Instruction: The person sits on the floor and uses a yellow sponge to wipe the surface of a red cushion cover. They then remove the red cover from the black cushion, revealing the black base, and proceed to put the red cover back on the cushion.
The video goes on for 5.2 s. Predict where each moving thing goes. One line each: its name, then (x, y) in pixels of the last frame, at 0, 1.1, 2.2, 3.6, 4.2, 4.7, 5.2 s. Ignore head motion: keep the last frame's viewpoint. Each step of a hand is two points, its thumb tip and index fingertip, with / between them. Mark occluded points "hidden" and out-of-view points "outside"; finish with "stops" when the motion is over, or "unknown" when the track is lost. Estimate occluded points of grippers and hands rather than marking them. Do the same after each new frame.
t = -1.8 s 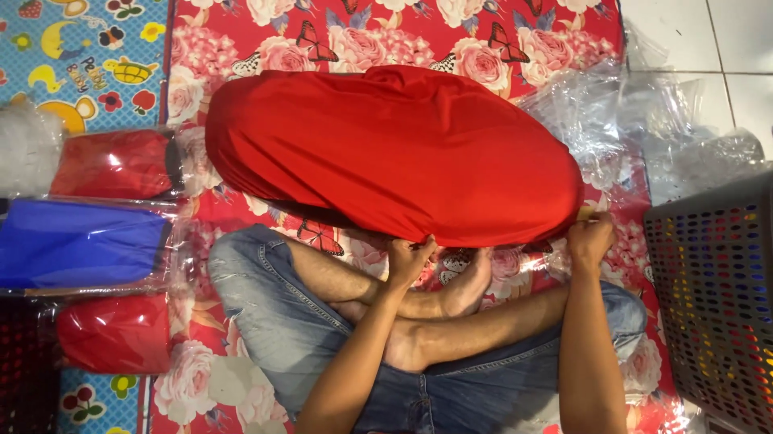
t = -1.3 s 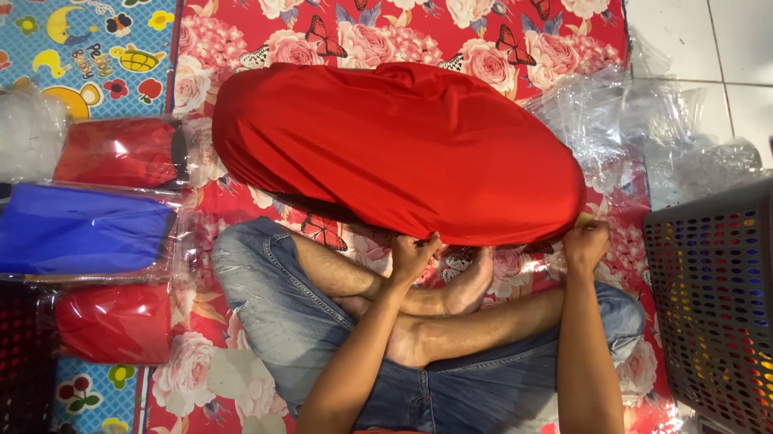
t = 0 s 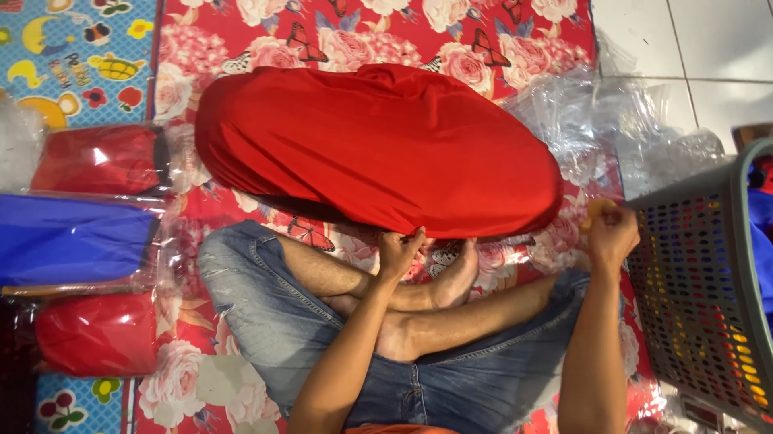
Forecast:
red fabric seat cover: (380, 151) (403, 151) (385, 156) (389, 157) (384, 158) (367, 156) (331, 145)
yellow sponge: (594, 213) (591, 239) stops
left hand: (425, 230)/(423, 246) (425, 231)/(428, 246) (421, 234)/(424, 251) (429, 236)/(434, 250) (428, 234)/(433, 247) (427, 228)/(438, 243) (367, 216)/(376, 225)
right hand: (600, 218)/(606, 214) (532, 221)/(516, 232) (514, 233)/(504, 227) (542, 237)/(532, 224) (564, 166)/(571, 164) (528, 134)/(532, 125) (485, 138)/(479, 145)

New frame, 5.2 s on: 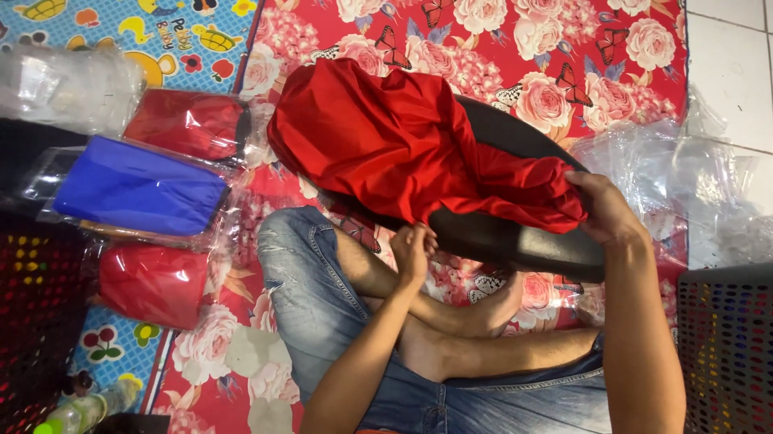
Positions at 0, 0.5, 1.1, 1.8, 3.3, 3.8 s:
red fabric seat cover: (405, 151) (434, 147) (452, 170) (417, 184) (536, 331) (606, 381)
left hand: (423, 226)/(430, 237) (374, 207)/(346, 208) (399, 220)/(362, 221) (363, 213)/(342, 205) (343, 227)/(326, 214) (516, 313)/(525, 317)
right hand: (566, 175)/(557, 180) (678, 161)/(666, 158) (708, 203)/(694, 191) (589, 238)/(582, 239) (685, 404)/(671, 383) outside

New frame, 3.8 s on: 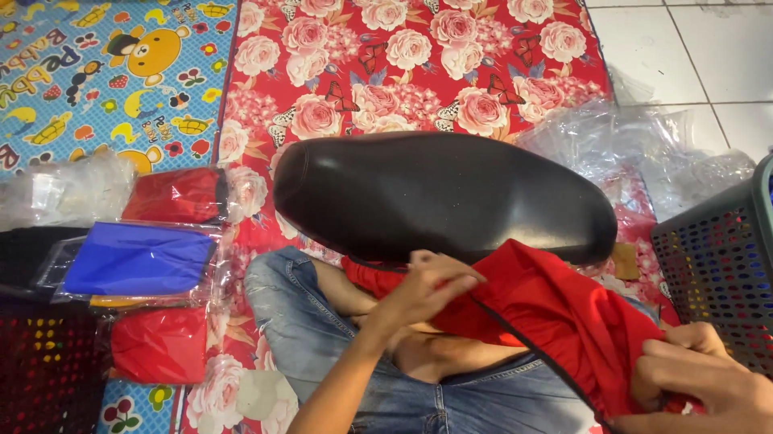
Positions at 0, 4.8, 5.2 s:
red fabric seat cover: (550, 313) (472, 114) (470, 234)
left hand: (473, 280)/(483, 283) (239, 168)/(257, 146) (248, 165)/(258, 149)

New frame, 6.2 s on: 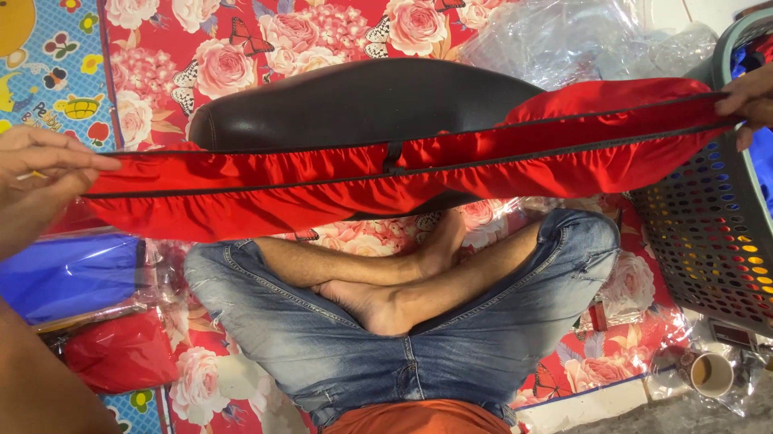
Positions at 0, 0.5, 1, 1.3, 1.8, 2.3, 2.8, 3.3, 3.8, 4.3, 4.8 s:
red fabric seat cover: (396, 172) (390, 112) (399, 50) (396, 86) (391, 89) (362, 79) (347, 83) (348, 83) (320, 92) (289, 124) (317, 119)
left hand: (90, 165)/(106, 159) (38, 57)/(53, 49) (160, 110)/(159, 95) (205, 149)/(199, 142) (214, 158)/(201, 155) (217, 157)/(205, 152) (219, 155)/(204, 153) (211, 157)/(218, 155) (182, 161)/(191, 169) (131, 223)/(137, 230) (142, 223)/(157, 226)
right hand: (719, 103)/(703, 104) (720, 8)/outside (625, 97)/(628, 88) (582, 143)/(579, 135) (398, 136)/(393, 115) (387, 105)/(387, 104) (384, 122)/(380, 119) (377, 123)/(384, 126) (362, 135)/(368, 131) (324, 173)/(318, 166) (463, 154)/(464, 141)

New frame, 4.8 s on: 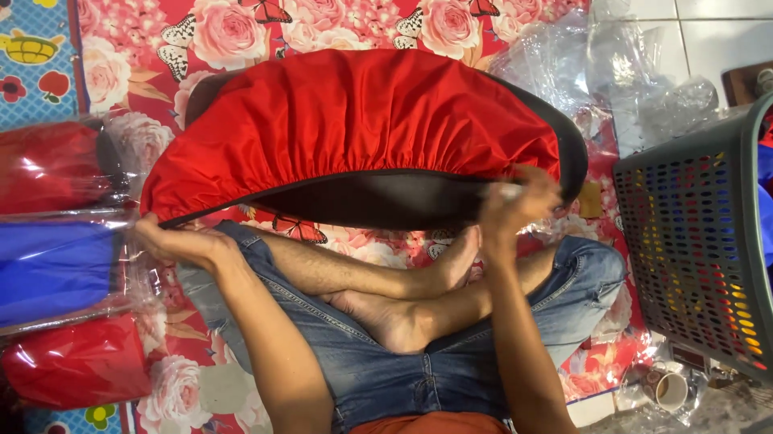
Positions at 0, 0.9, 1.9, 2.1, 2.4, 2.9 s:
red fabric seat cover: (362, 121) (402, 122) (444, 130) (508, 135) (478, 127) (496, 132)
left hand: (146, 221)/(162, 224) (154, 205)/(160, 207) (227, 118)/(202, 116) (505, 86)/(492, 77) (598, 196)/(603, 178) (427, 175)/(436, 167)
right hand: (509, 180)/(516, 169) (556, 193)/(556, 196) (495, 205)/(506, 205) (514, 203)/(522, 204) (597, 199)/(571, 192) (570, 185)/(565, 189)

